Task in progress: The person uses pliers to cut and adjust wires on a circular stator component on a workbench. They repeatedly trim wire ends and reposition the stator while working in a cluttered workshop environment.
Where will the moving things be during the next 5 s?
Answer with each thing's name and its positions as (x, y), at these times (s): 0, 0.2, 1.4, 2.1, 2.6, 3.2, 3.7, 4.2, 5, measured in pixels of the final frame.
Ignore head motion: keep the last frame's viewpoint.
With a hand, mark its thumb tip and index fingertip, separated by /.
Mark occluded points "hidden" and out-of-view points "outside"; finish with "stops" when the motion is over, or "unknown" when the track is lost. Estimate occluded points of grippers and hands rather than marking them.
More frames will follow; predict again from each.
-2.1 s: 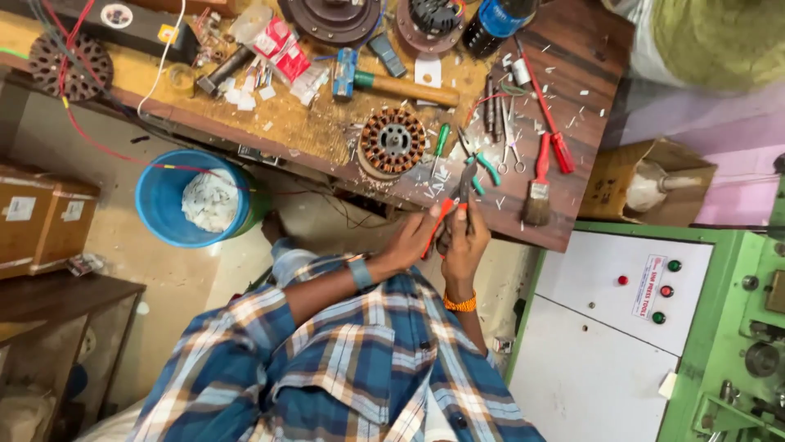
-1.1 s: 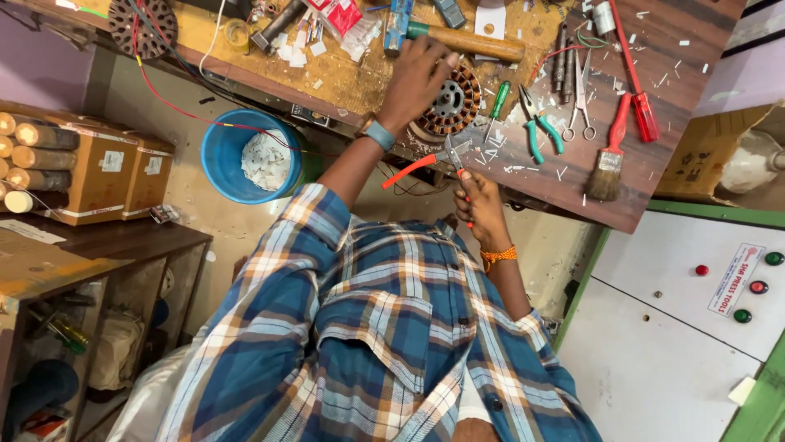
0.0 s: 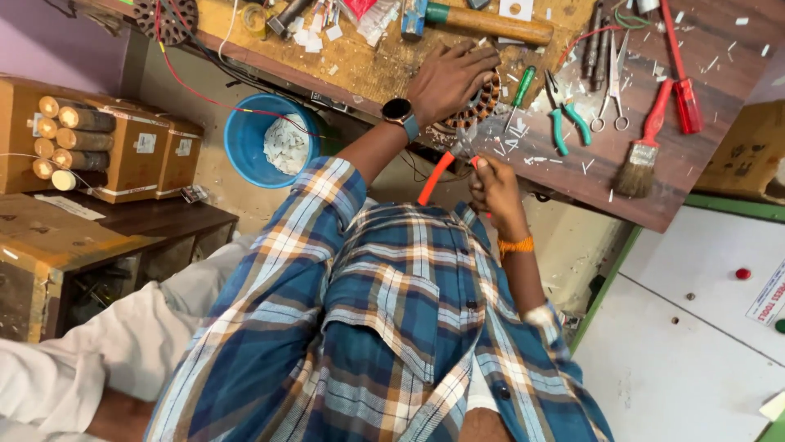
red-handled cutting pliers: (457, 160) (453, 154) (472, 155) (477, 158) (470, 152) (473, 150) (483, 175) (494, 160) (461, 163)
round copper-wound stator: (466, 92) (464, 94) (457, 93) (457, 93) (457, 93) (457, 93) (457, 93) (457, 93) (449, 96)
left hand: (488, 75)/(498, 51) (488, 77)/(499, 52) (427, 174)/(427, 174) (452, 183)/(445, 179) (433, 132)/(434, 139) (411, 110)/(433, 126) (470, 169)/(472, 173) (459, 152)/(468, 172) (444, 69)/(455, 40)
right hand: (479, 161)/(468, 158) (472, 154)/(460, 153) (498, 168)/(484, 162) (484, 152)/(461, 166) (477, 156)/(447, 165) (460, 160)/(465, 175) (472, 178)/(470, 178) (504, 174)/(510, 160) (483, 170)/(475, 157)

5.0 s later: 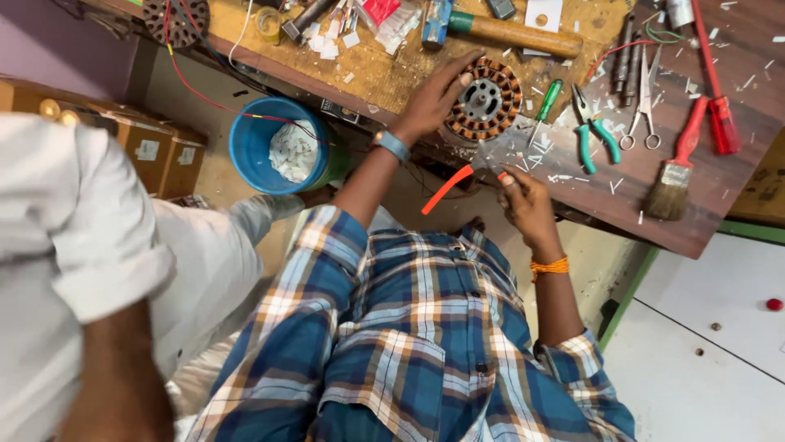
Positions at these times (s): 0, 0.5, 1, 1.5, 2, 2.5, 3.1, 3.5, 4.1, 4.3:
red-handled cutting pliers: (482, 173) (465, 174) (480, 178) (478, 169) (461, 167) (458, 168) (459, 169) (507, 210) (517, 181) (529, 178)
round copper-wound stator: (482, 99) (481, 99) (477, 98) (477, 98) (477, 98) (469, 96) (471, 98) (465, 102) stops
left hand: (471, 76)/(482, 48) (471, 77)/(482, 49) (446, 95)/(436, 54) (451, 214)/(439, 213) (432, 119)/(429, 114) (443, 49)/(439, 44) (445, 44)/(440, 41) (404, 64)/(421, 67) (502, 178)/(513, 197) (503, 185)/(518, 188)
right hand: (506, 181)/(497, 168) (477, 175)/(475, 163) (497, 182)/(489, 179) (482, 186)/(484, 170) (467, 177)/(440, 182) (456, 181)/(442, 188) (442, 181)/(440, 187) (489, 217)/(488, 217) (522, 185)/(513, 183) (537, 182)/(533, 168)

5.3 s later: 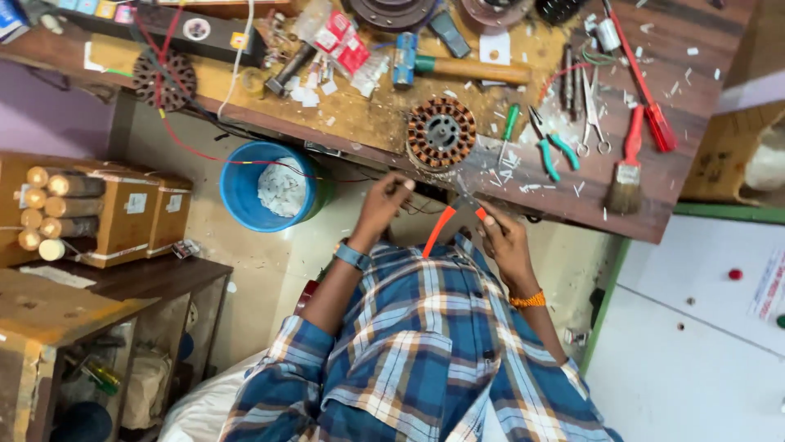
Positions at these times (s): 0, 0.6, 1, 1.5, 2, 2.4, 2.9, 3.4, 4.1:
red-handled cutting pliers: (462, 211) (447, 198) (439, 189) (424, 186) (430, 197) (436, 199) (437, 194) (432, 201) (487, 201)
left hand: (410, 186)/(410, 187) (415, 114)/(411, 106) (465, 105)/(462, 94) (459, 122)/(452, 95) (461, 123)/(456, 94) (401, 222)/(398, 219) (425, 228)/(416, 229) (422, 149)/(391, 110) (457, 217)/(464, 218)
right hand: (487, 220)/(480, 203) (471, 205)/(464, 195) (459, 203)/(452, 191) (435, 183)/(433, 173) (447, 202)/(443, 198) (454, 209)/(448, 197) (442, 200)/(421, 207) (427, 214)/(420, 217) (479, 207)/(475, 207)

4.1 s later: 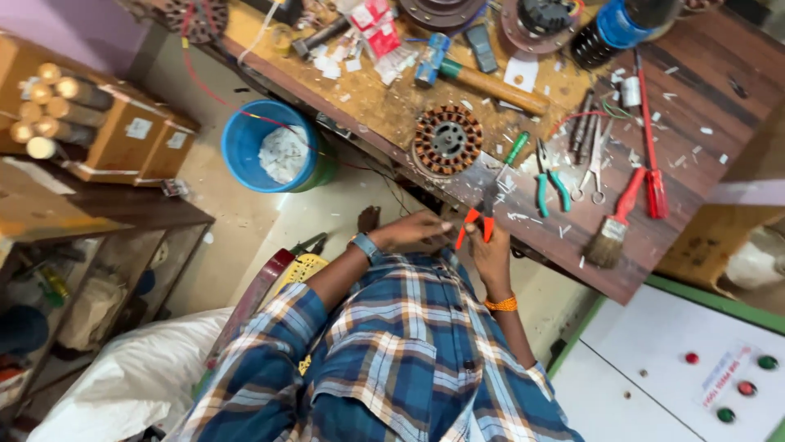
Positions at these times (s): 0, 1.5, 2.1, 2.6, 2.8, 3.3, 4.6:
red-handled cutting pliers: (481, 216) (442, 201) (442, 196) (440, 195) (442, 199) (443, 199) (485, 219)
round copper-wound stator: (448, 139) (441, 135) (440, 132) (439, 133) (439, 133) (439, 133) (432, 130)
left hand: (448, 223)/(455, 228) (434, 148)/(426, 95) (432, 145)/(433, 92) (408, 132)/(394, 101) (414, 212)/(413, 221) (425, 239)/(421, 238) (424, 147)/(398, 111)
right hand: (471, 219)/(468, 219) (464, 207)/(464, 197) (461, 197)/(458, 192) (448, 199)/(451, 195) (453, 207)/(448, 203) (451, 197)/(424, 207) (477, 223)/(466, 225)

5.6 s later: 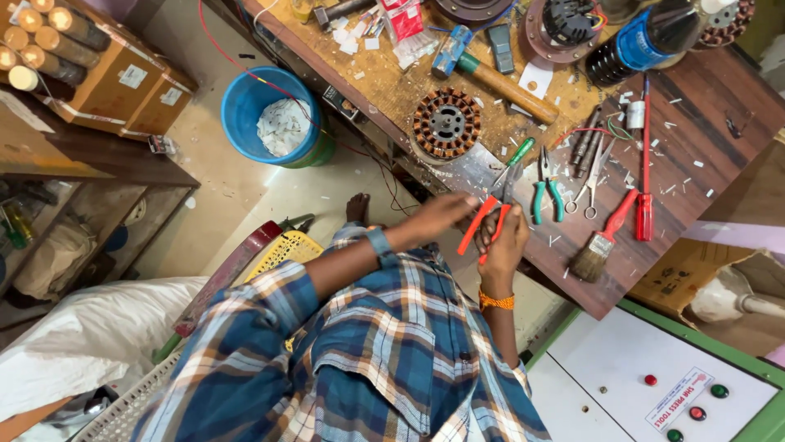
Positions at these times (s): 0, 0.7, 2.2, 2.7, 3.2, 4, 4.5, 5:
red-handled cutting pliers: (498, 204) (459, 195) (430, 184) (439, 190) (433, 188) (448, 185) (493, 226) (506, 197)
left hand: (474, 201)/(480, 208) (442, 160)/(439, 152) (411, 124)/(404, 112) (418, 231)/(416, 225) (444, 143)/(406, 95) (441, 138)/(410, 92) (444, 139)/(413, 92) (454, 175)/(459, 170)
right hand: (521, 205)/(501, 216) (480, 214)/(479, 196) (452, 199)/(443, 192) (447, 194)/(421, 200) (426, 196)/(416, 197) (441, 195)/(436, 207) (490, 231)/(488, 234) (518, 201)/(510, 187)

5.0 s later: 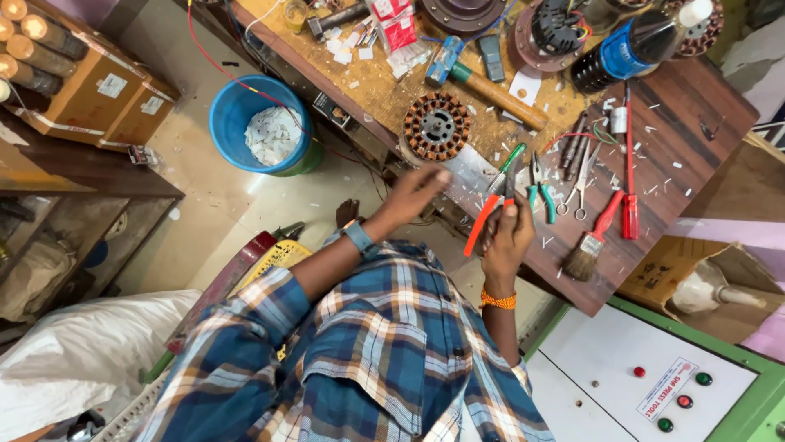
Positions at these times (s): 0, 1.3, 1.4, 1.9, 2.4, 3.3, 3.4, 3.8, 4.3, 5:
red-handled cutting pliers: (500, 201) (432, 178) (428, 176) (424, 182) (421, 183) (430, 196) (429, 194) (425, 196) (453, 212) (476, 194)
left hand: (448, 182)/(452, 176) (454, 103)/(453, 92) (455, 112)/(450, 91) (454, 135)/(464, 97) (391, 176)/(383, 163) (428, 156)/(395, 114) (439, 152)/(400, 102) (431, 152)/(400, 101) (431, 147)/(404, 100) (434, 180)/(447, 194)
right hand: (513, 206)/(504, 192) (449, 182)/(449, 176) (443, 177)/(442, 177) (435, 185)/(438, 190) (439, 188)/(432, 200) (431, 198)/(415, 196) (424, 200)/(412, 201) (417, 201)/(413, 208) (449, 208)/(433, 218) (491, 195)/(481, 186)

